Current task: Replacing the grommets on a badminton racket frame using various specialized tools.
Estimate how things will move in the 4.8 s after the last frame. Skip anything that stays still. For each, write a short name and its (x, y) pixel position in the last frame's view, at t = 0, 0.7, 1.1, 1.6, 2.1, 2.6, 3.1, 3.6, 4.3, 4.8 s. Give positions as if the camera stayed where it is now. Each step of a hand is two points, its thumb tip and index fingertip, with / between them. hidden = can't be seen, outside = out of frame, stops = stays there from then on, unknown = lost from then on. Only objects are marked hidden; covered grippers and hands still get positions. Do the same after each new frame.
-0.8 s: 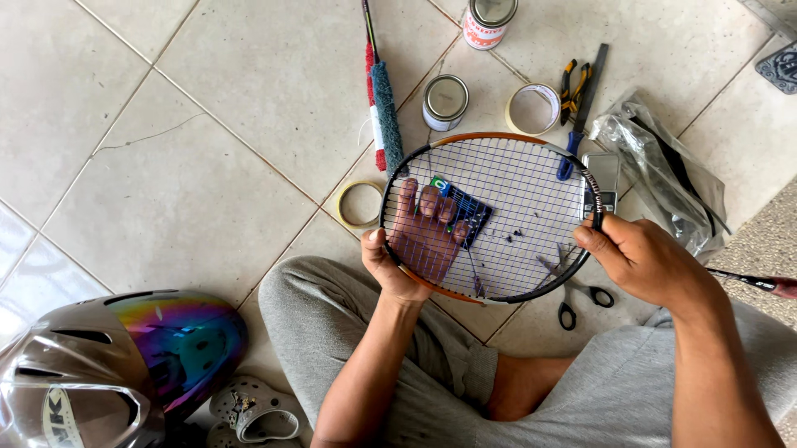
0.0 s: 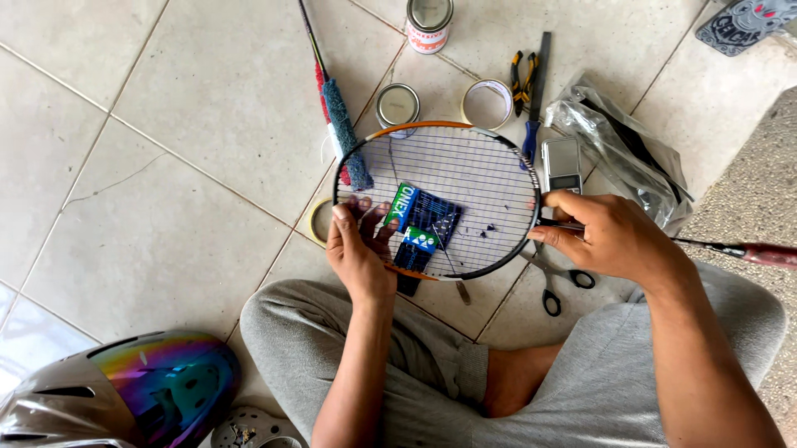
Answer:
orange and black badminton racket: (540, 220) (533, 203) (536, 203) (539, 214) (533, 216) (534, 217) (562, 207) (564, 204) stops
left hand: (338, 212)/(359, 205) (371, 212)/(374, 192) (398, 218)/(376, 187) (361, 260)/(375, 190) (345, 268)/(373, 192) (350, 273)/(376, 196) (403, 255)/(398, 194) (389, 234)/(380, 206) (388, 242)/(387, 201) (346, 235)/(369, 214)
right hand: (537, 236)/(543, 210) (560, 212)/(564, 205) (560, 203)/(564, 203) (555, 225)/(557, 216) (550, 228)/(549, 218) (556, 227)/(553, 223) (582, 216)/(574, 210) (587, 210)/(577, 207) (593, 209)/(584, 210) (593, 209)/(588, 208)

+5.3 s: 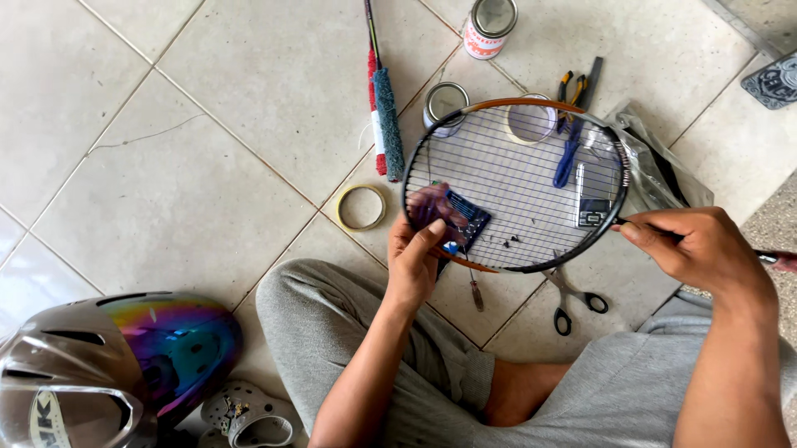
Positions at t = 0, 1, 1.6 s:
orange and black badminton racket: (616, 220) (532, 189) (437, 163)
left hand: (440, 223)/(443, 190) (378, 188)/(394, 183) (496, 215)/(500, 197)
right hand: (627, 229)/(624, 230) (637, 231)/(632, 224) (537, 215)/(532, 204)

